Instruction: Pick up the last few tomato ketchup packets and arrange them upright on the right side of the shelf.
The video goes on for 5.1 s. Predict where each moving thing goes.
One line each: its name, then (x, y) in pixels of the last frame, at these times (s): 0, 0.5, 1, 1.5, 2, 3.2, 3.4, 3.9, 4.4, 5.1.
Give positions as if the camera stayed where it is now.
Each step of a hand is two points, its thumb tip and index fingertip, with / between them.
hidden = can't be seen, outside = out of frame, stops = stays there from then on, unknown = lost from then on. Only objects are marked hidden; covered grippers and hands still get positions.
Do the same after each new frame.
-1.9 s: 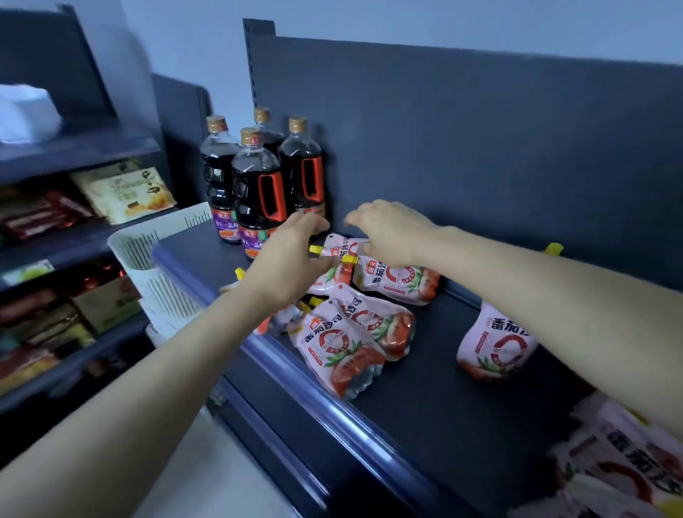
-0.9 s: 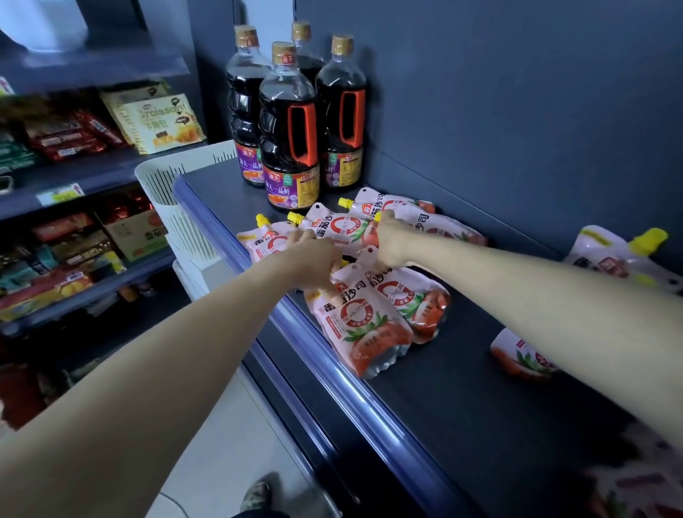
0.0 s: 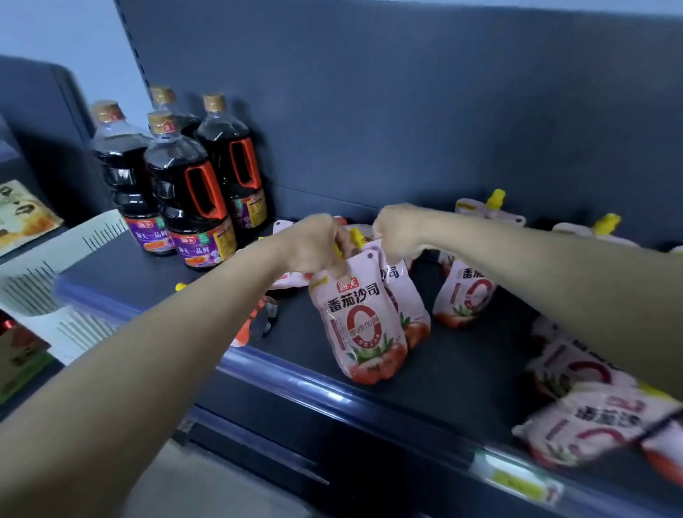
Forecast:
pink ketchup pouch with yellow cap: (360, 317) (370, 328) (404, 336) (419, 352) (449, 374) (461, 376) stops
pink ketchup pouch with yellow cap: (403, 299) (424, 315) (474, 338) (484, 325) (475, 320) stops
pink ketchup pouch with yellow cap: (346, 245) (346, 245) (346, 245) (346, 245) (346, 245) (346, 245) (346, 245) (352, 250) (360, 241) (372, 224)
pink ketchup pouch with yellow cap: (290, 280) (290, 280) (290, 280) (290, 280) (290, 280) (290, 280) (290, 280) (290, 280) (277, 268) (302, 272)
left hand: (343, 275)/(347, 268) (358, 288)/(359, 283) (411, 295)/(407, 295) (422, 316)/(423, 313) (463, 343)/(459, 340) (233, 198)/(224, 162) (247, 220)/(239, 183) (238, 251)/(227, 221) (247, 275)/(227, 256) (279, 286)/(248, 275)
right hand: (393, 257)/(400, 253) (433, 294)/(444, 293) (490, 318)/(509, 316) (491, 306)/(509, 294) (533, 291)/(512, 278) (294, 195)/(290, 175) (303, 213)/(278, 192) (329, 248)/(300, 239) (335, 242)/(330, 226) (376, 200)/(371, 194)

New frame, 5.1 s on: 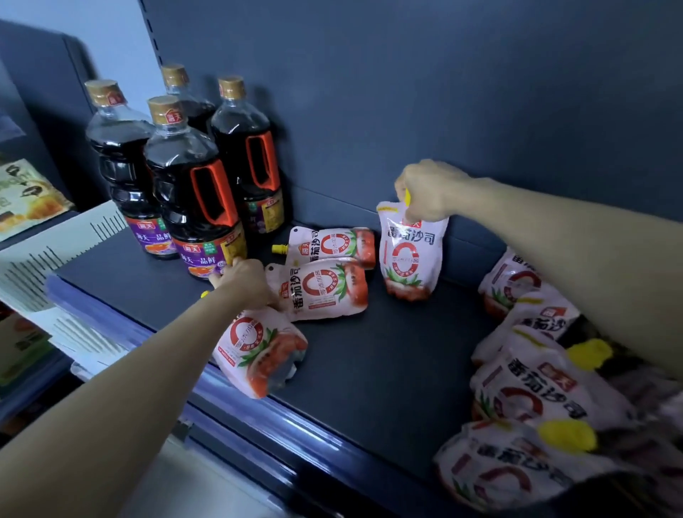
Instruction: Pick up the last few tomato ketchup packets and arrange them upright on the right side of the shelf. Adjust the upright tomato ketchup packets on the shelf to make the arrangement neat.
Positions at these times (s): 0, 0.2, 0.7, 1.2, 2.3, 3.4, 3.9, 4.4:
pink ketchup pouch with yellow cap: (410, 251) (417, 243) (425, 244) (425, 227) stops
pink ketchup pouch with yellow cap: (318, 288) (335, 287) (361, 265) (407, 284) (412, 281) stops
pink ketchup pouch with yellow cap: (256, 347) (256, 347) (256, 347) (256, 347) (256, 347) (272, 339) (276, 336) (238, 290)
left hand: (291, 306)/(257, 289) (298, 300)/(278, 282) (335, 233)/(337, 228) (430, 252)/(427, 249) (223, 68)/outside (246, 319)/(223, 320) (237, 303)/(236, 304) (238, 240)/(224, 242)
right hand: (414, 217)/(409, 210) (433, 207)/(436, 207) (453, 211)/(453, 207) (491, 198)/(489, 192) (296, 88)/(293, 32) (323, 264)/(289, 239) (307, 254)/(298, 240) (304, 217)/(298, 202)

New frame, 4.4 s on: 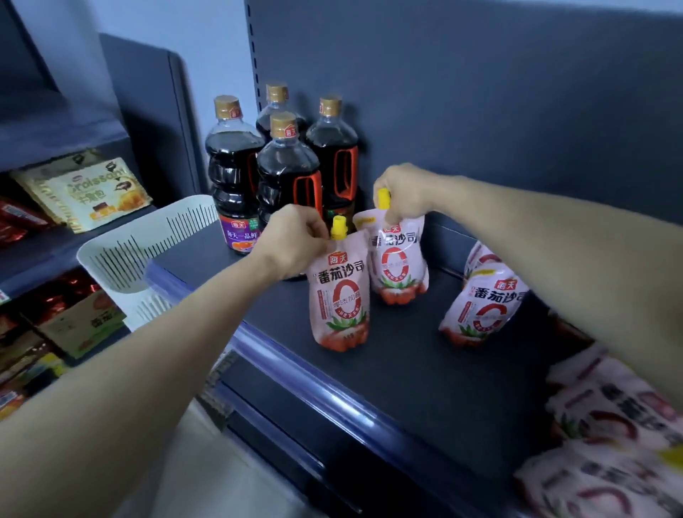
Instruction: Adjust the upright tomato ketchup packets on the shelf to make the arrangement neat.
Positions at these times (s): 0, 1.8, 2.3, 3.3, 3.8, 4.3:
pink ketchup pouch with yellow cap: (340, 290) (430, 372) (437, 375) stops
pink ketchup pouch with yellow cap: (396, 254) (497, 335) (497, 335) (497, 335) hidden hidden
left hand: (334, 244)/(326, 246) (441, 345)/(431, 356) (540, 304)/(530, 262) unknown
right hand: (388, 227)/(382, 213) (552, 308)/(549, 298) (642, 300)/(634, 278) unknown

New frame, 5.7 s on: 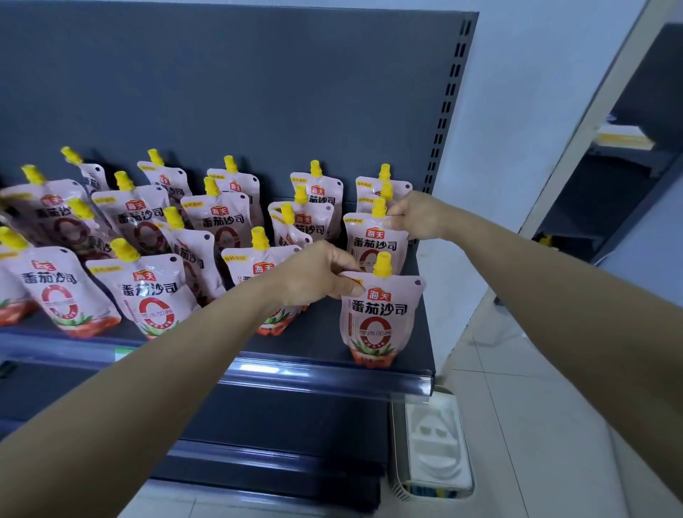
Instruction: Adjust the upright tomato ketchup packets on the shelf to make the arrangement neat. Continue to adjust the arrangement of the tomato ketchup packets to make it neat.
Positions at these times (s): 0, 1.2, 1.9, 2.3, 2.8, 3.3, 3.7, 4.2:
pink ketchup pouch with yellow cap: (378, 318) (364, 316) stops
pink ketchup pouch with yellow cap: (375, 242) (375, 248) (375, 250) (375, 250) (376, 251) (372, 254) (372, 254) (368, 259)
pink ketchup pouch with yellow cap: (374, 205) (374, 205) (374, 205) (374, 205) (379, 215) stops
left hand: (363, 292)/(368, 290) (345, 286)/(351, 284) (347, 247)/(350, 247) (353, 234)/(357, 222) (350, 232)/(350, 232) (347, 236)/(346, 237) (351, 237)/(345, 240) (362, 284)/(357, 282)
right hand: (383, 222)/(383, 229) (381, 241)/(390, 250) (413, 220)/(399, 222) (407, 207)/(406, 206) (392, 212)/(411, 208) (385, 219)/(403, 212) (406, 214)/(392, 219) (408, 183)/(387, 184)

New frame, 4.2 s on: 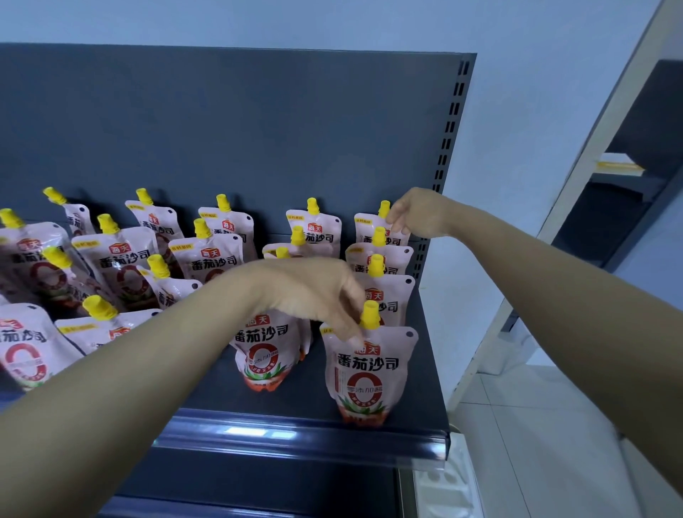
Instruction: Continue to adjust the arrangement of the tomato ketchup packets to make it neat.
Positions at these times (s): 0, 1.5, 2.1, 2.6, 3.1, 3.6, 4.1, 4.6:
pink ketchup pouch with yellow cap: (379, 226) (380, 225) (271, 259) stops
pink ketchup pouch with yellow cap: (266, 348) (266, 348) (266, 348) (274, 360) (274, 359) (274, 358) (270, 359) (264, 361)
pink ketchup pouch with yellow cap: (295, 312) (295, 312) (295, 312) (227, 311) (224, 310) (230, 306) (243, 300) (253, 296)
left hand: (367, 342)/(361, 337) (349, 244)/(351, 236) (230, 315)/(232, 290) (232, 339)/(217, 342) (232, 357)/(239, 344) (238, 362)/(237, 346) (234, 360)/(232, 346) (235, 329)/(240, 330)
right hand: (410, 222)/(388, 222) (395, 228)/(408, 234) (268, 280)/(267, 275) (288, 284)/(291, 273) (282, 282)/(283, 277) (280, 282)/(279, 278) (281, 273)/(279, 248) (294, 262)/(285, 251)

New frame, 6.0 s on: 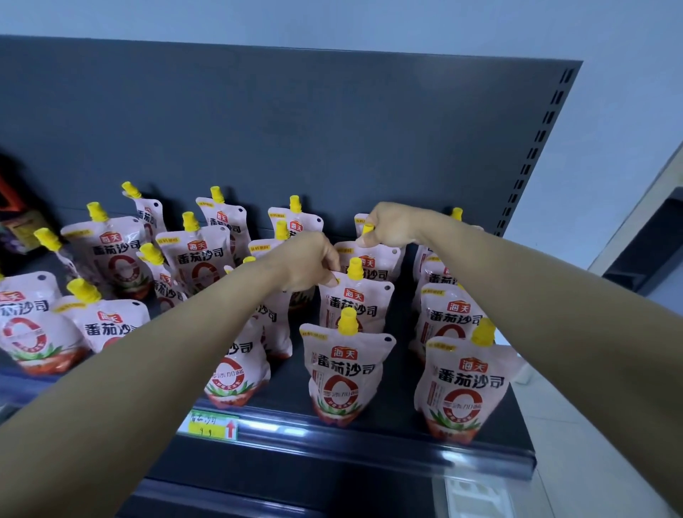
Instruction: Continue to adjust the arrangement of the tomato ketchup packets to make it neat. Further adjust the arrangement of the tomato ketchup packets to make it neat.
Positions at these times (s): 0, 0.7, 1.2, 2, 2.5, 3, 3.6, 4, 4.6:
pink ketchup pouch with yellow cap: (365, 224) (384, 232) (375, 230) (371, 226) (371, 226) (371, 226) (371, 226) (371, 226) hidden
pink ketchup pouch with yellow cap: (235, 365) (235, 365) (235, 365) (235, 365) (235, 365) (210, 359) (220, 360) stops
pink ketchup pouch with yellow cap: (272, 320) (272, 320) (272, 320) (272, 320) (272, 320) (238, 292) (230, 288) stops
left hand: (336, 280)/(338, 277) (347, 249)/(348, 240) (349, 252)/(346, 250) (351, 248)/(349, 247) (270, 236)/(269, 233) (196, 334)/(183, 337) (205, 335)/(203, 332) (167, 281)/(188, 287) (225, 272)/(232, 272)
right hand: (359, 243)/(381, 239) (389, 211)/(397, 206) (373, 215)/(370, 215) (384, 193)/(388, 198) (306, 236)/(300, 236) (257, 294)/(268, 279) (255, 285)/(262, 275) (253, 286)/(256, 277) (272, 239)/(290, 236)

